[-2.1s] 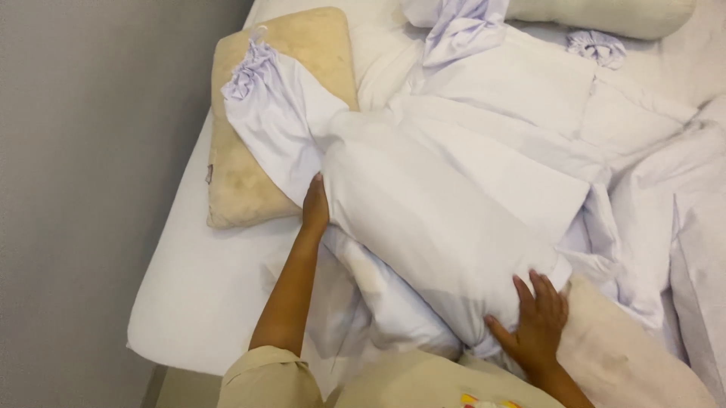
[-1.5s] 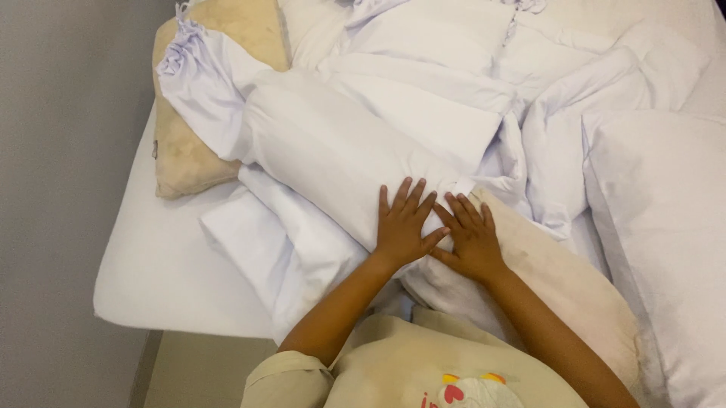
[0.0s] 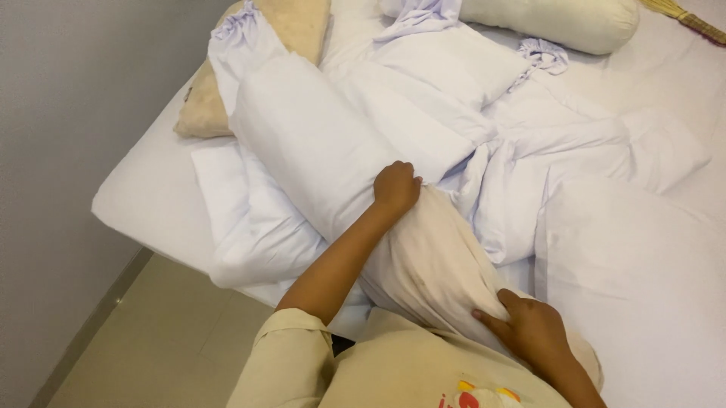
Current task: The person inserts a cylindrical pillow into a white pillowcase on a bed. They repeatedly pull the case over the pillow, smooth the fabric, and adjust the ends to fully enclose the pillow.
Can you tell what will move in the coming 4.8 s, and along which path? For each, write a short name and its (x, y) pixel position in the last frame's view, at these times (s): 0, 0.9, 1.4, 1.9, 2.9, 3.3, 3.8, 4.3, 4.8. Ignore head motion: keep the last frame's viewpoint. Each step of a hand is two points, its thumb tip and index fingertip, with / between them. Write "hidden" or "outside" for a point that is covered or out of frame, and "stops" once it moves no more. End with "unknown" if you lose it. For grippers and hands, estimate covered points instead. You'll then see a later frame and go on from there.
beige cylindrical bolster pillow: (399, 227) (383, 230) (400, 239) (408, 229) (436, 206) (448, 179) (456, 175) (448, 187) (443, 188)
white drawstring bolster pillowcase: (312, 136) (331, 146) (346, 149) (347, 147) (359, 125) (361, 107) (365, 99) (358, 104) (366, 107)
left hand: (416, 179)/(409, 180) (430, 209)/(423, 203) (468, 247)/(459, 249) (373, 255)/(367, 247) (412, 226)/(403, 213) (429, 175)/(420, 177) (450, 162)/(452, 184) (522, 206)/(500, 230) (449, 202)/(450, 184)
right hand: (477, 316)/(501, 308) (428, 261)/(441, 221) (439, 243)/(448, 235) (459, 237)/(465, 222) (424, 232)/(447, 196) (409, 233)/(442, 192) (469, 206)/(464, 179) (498, 232)/(496, 229) (456, 200)/(464, 189)

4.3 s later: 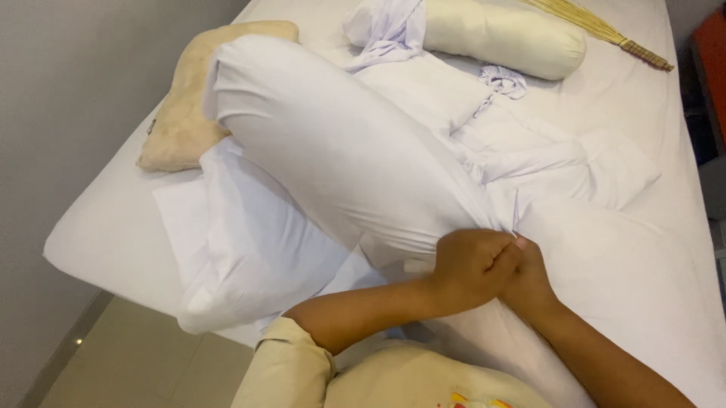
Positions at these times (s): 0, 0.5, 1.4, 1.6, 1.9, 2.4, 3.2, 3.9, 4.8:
beige cylindrical bolster pillow: (437, 221) (427, 216) (433, 241) (442, 245) (446, 239) (441, 252) (450, 261) (442, 214) (414, 193)
white drawstring bolster pillowcase: (346, 147) (347, 140) (351, 154) (348, 163) (367, 166) (356, 177) (376, 188) (371, 155) (387, 116)
left hand: (516, 245)/(496, 267) (435, 230)/(434, 213) (385, 238)/(386, 219) (425, 236)/(431, 222) (456, 235)/(450, 229) (409, 254)/(411, 263) (432, 302)/(427, 291) (414, 244)/(410, 226) (360, 186)/(362, 177)
right hand: (486, 260)/(484, 257) (440, 227)/(447, 216) (512, 328)/(529, 294) (551, 325)/(551, 295) (550, 303)/(559, 282) (424, 297)/(430, 257) (501, 241)/(503, 236) (486, 169)/(481, 174) (465, 181)/(465, 174)

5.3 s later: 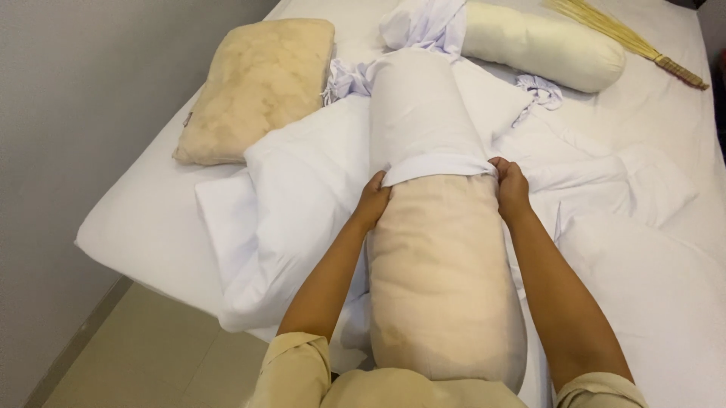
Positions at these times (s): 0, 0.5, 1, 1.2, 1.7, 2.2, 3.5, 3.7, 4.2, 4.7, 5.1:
beige cylindrical bolster pillow: (437, 193) (431, 209) (465, 232) (453, 221) (460, 224) (460, 229) (515, 220) (513, 220) (520, 237) (503, 233) (448, 257)
white drawstring bolster pillowcase: (422, 119) (418, 141) (456, 151) (437, 152) (439, 138) (452, 142) (487, 132) (487, 131) (455, 163) (404, 133) (379, 181)
left hand: (389, 188)/(396, 181) (390, 237)/(392, 233) (429, 287)/(413, 284) (437, 261)/(425, 255) (481, 213)/(480, 208) (469, 253)/(474, 244) (486, 222)/(489, 218) (484, 219)/(483, 221) (535, 274)/(524, 290) (612, 286)/(585, 289) (510, 283)/(509, 271)
right hand: (503, 166)/(486, 166) (485, 228)/(491, 231) (543, 269)/(542, 271) (516, 262)/(518, 261) (475, 289)/(506, 262) (486, 280)/(497, 258) (469, 293)/(490, 253) (473, 278)/(483, 238) (504, 305)/(504, 280) (543, 331)/(545, 306) (512, 302)/(512, 277)

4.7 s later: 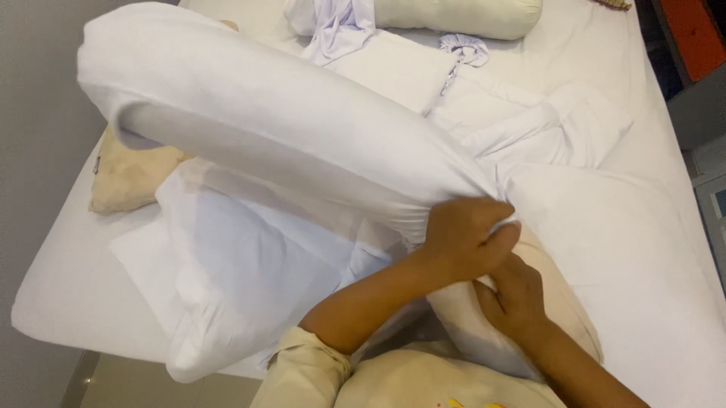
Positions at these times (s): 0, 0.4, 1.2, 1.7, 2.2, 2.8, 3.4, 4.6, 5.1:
beige cylindrical bolster pillow: (420, 198) (388, 232) (391, 262) (409, 299) (391, 264) (335, 258) (339, 241) (331, 259) (339, 240)
white drawstring bolster pillowcase: (284, 119) (300, 172) (283, 212) (321, 236) (294, 224) (237, 213) (239, 200) (233, 210) (230, 190)
left hand: (511, 229)/(491, 237) (447, 244)/(445, 233) (401, 289)/(408, 283) (490, 341)/(497, 327) (517, 306)/(520, 293) (328, 296)/(319, 297) (339, 284)/(337, 289) (334, 323)/(332, 318) (318, 246)/(332, 249)
right hand: (480, 283)/(476, 259) (457, 261)/(453, 237) (464, 329)/(459, 294) (477, 364)/(467, 354) (489, 274)/(482, 274) (397, 293)/(407, 259) (384, 286)/(380, 274) (393, 367)/(408, 329) (418, 305)/(422, 284)

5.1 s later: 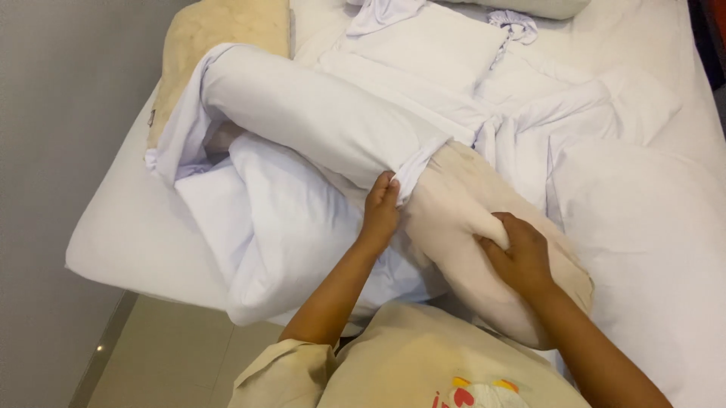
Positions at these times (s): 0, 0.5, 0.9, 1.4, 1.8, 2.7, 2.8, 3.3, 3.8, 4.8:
beige cylindrical bolster pillow: (408, 176) (390, 183) (385, 187) (377, 197) (381, 200) (379, 200) (385, 199) (383, 190) (383, 189) (401, 164)
white drawstring bolster pillowcase: (312, 119) (304, 132) (302, 136) (300, 139) (296, 145) (293, 149) (292, 149) (304, 153) (302, 149) (327, 128)
left hand: (391, 179)/(403, 183) (407, 232)/(394, 228) (408, 194)/(400, 193) (375, 235)/(378, 242) (404, 205)/(395, 206) (455, 201)/(443, 220) (466, 203)/(456, 205) (415, 227)/(410, 211) (378, 253)/(376, 246) (453, 188)/(450, 211)
right hand: (482, 240)/(486, 221) (453, 278)/(450, 264) (441, 286)/(439, 264) (462, 204)/(470, 198) (444, 234)/(465, 214) (441, 232)/(459, 228) (460, 217)/(470, 201) (461, 210)/(485, 192) (423, 295)/(445, 257) (437, 222)/(443, 219)

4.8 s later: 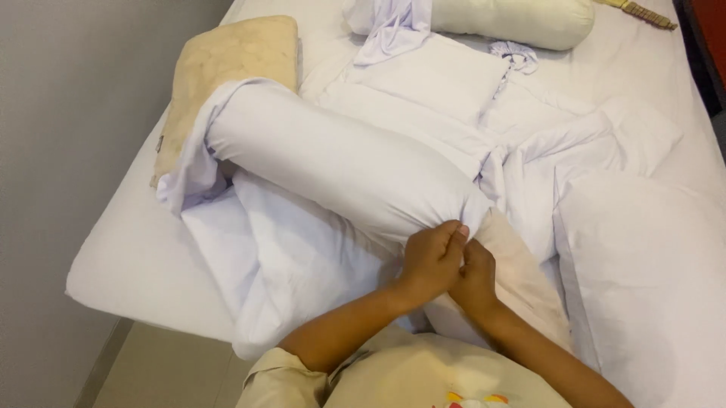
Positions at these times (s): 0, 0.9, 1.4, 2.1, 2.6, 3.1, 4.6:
beige cylindrical bolster pillow: (408, 198) (448, 238) (461, 233) (465, 236) (423, 225) (442, 241) (411, 233)
white drawstring bolster pillowcase: (335, 164) (356, 213) (355, 208) (356, 207) (358, 216) (346, 201) (344, 211)
left hand: (463, 228)/(460, 250) (285, 228)/(306, 233) (171, 165)/(173, 158) (141, 189)/(105, 201) (207, 162)/(218, 162) (204, 93)/(189, 79) (480, 255)/(477, 229)
right hand: (445, 257)/(450, 253) (507, 259)/(506, 249) (507, 237)/(523, 245) (519, 253)/(528, 251) (519, 265)/(526, 259) (496, 248)/(500, 263) (527, 232)/(527, 226)

